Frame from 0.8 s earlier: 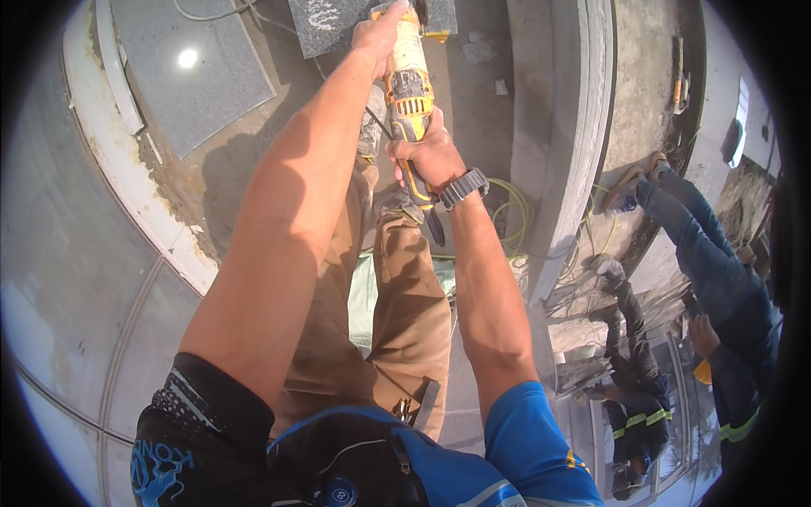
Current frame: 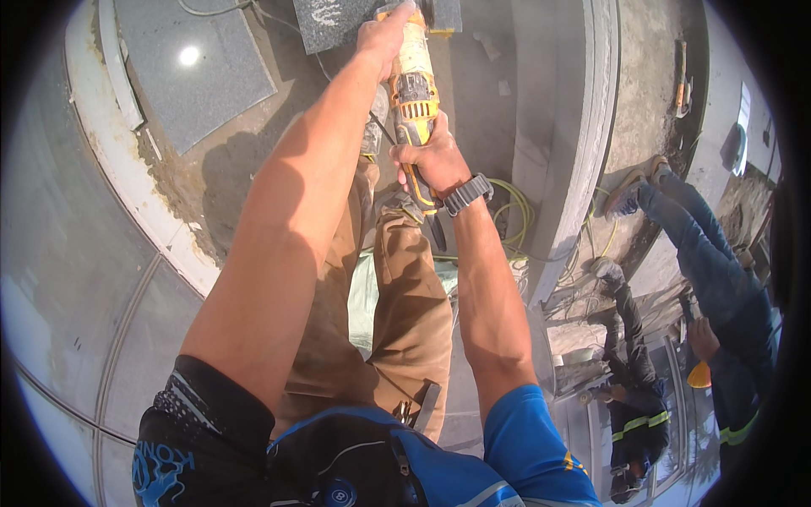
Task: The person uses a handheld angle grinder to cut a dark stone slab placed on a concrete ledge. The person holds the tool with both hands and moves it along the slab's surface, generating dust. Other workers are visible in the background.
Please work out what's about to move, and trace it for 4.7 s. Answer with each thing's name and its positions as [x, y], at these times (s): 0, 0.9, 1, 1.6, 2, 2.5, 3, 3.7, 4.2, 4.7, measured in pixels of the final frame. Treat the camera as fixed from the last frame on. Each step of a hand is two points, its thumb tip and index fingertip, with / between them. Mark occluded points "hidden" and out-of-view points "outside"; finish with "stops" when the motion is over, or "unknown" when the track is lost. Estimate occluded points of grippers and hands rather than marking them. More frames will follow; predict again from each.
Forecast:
left hand: [409, 5]/[413, 27] [411, 9]/[411, 29] [411, 6]/[413, 27] [414, 15]/[416, 34] [414, 11]/[414, 31] [418, 16]/[419, 35] [417, 16]/[417, 37] stops
right hand: [392, 151]/[415, 119] [394, 153]/[417, 122] [395, 151]/[418, 121] [399, 159]/[420, 127] [398, 155]/[419, 123] [401, 159]/[421, 127] [399, 162]/[419, 126] [399, 158]/[419, 125] [401, 167]/[420, 130] [399, 167]/[418, 131]

